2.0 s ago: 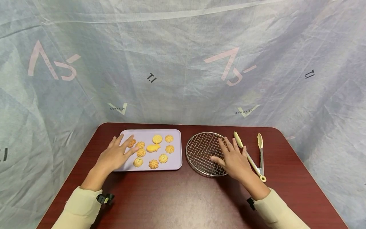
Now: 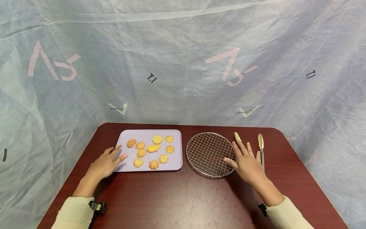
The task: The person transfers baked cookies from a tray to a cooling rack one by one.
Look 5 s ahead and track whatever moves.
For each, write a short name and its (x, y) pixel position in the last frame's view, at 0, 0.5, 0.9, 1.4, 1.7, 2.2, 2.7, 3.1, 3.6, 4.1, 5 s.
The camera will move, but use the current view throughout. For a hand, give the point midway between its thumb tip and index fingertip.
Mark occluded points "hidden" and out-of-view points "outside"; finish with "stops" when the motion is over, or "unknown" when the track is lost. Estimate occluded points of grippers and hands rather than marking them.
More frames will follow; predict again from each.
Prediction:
left hand: (123, 151) (121, 155) (117, 157) stops
right hand: (230, 150) (232, 151) (234, 152) (239, 153) (242, 155) (247, 157) (253, 157) (256, 157) (257, 159) stops

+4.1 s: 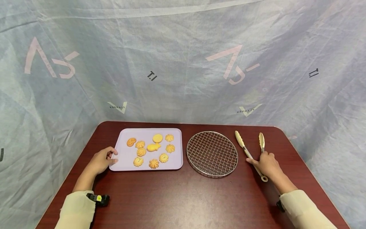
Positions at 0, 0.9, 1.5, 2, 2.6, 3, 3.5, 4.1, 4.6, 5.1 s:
metal tongs with cream tips: (256, 155) (259, 153) (260, 150) (257, 149) (252, 149) (247, 149) (238, 150) (228, 152) (222, 153) (212, 155)
right hand: (257, 159) (260, 158) (263, 151) (260, 150) (254, 149) (249, 150) (240, 150) (229, 151) (223, 152) (215, 153)

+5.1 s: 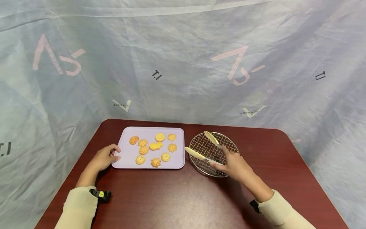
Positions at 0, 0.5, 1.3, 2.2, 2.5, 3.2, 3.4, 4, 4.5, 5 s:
metal tongs with cream tips: (216, 155) (209, 157) (200, 155) (195, 152) (194, 153) (193, 153) (193, 153) (193, 153) (195, 152) (200, 151)
golden flower-shaped cookie: (172, 148) (172, 148) (172, 148) (172, 148) (172, 148) (172, 148) (173, 147) (174, 147) (175, 145) (180, 143)
right hand: (217, 154) (209, 156) (201, 154) (194, 152) (193, 153) (192, 154) (192, 156) (193, 155) (195, 154) (199, 152)

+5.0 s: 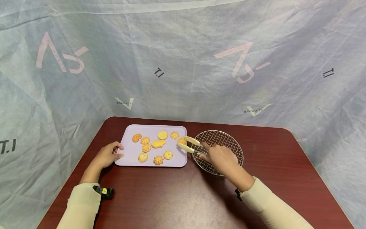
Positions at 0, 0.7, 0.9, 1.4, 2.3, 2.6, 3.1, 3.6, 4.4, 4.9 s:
metal tongs with cream tips: (202, 150) (209, 151) (212, 151) (217, 151) (224, 150) (226, 150) (226, 150) (226, 150) (224, 149) (221, 148)
golden flower-shaped cookie: (182, 142) (189, 141) (192, 141) (197, 140) (206, 140) stops
right hand: (201, 151) (210, 152) (212, 151) (218, 152) (225, 151) (226, 151) (226, 151) (226, 151) (224, 150) (221, 148)

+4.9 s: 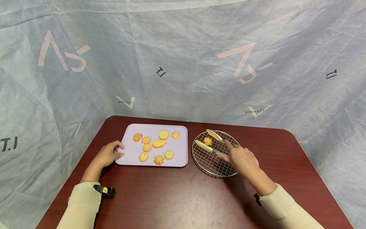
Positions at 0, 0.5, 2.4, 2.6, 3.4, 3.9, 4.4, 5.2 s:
metal tongs with cream tips: (222, 148) (217, 147) (200, 143) (198, 143) (194, 142) (191, 141) stops
right hand: (222, 148) (220, 146) (202, 143) (200, 143) (194, 141) stops

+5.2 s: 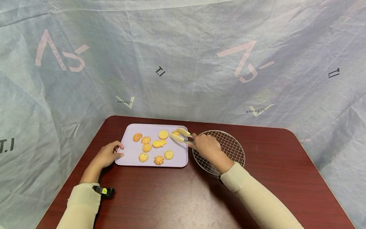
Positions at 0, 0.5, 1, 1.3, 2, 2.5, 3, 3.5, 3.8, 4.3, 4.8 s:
metal tongs with cream tips: (191, 140) (191, 141) (193, 142) (194, 142) (198, 145) (202, 147) (207, 149) (213, 151) (217, 153) (223, 156) (225, 159)
golden flower-shaped cookie: (176, 134) (176, 134) (177, 136) (178, 136) (182, 137) (185, 139) (190, 140) (195, 142) (199, 143) (204, 147) (206, 150)
right hand: (191, 141) (192, 141) (194, 143) (194, 143) (199, 146) (203, 148) (208, 149) (215, 152) (219, 153) (225, 157) (227, 160)

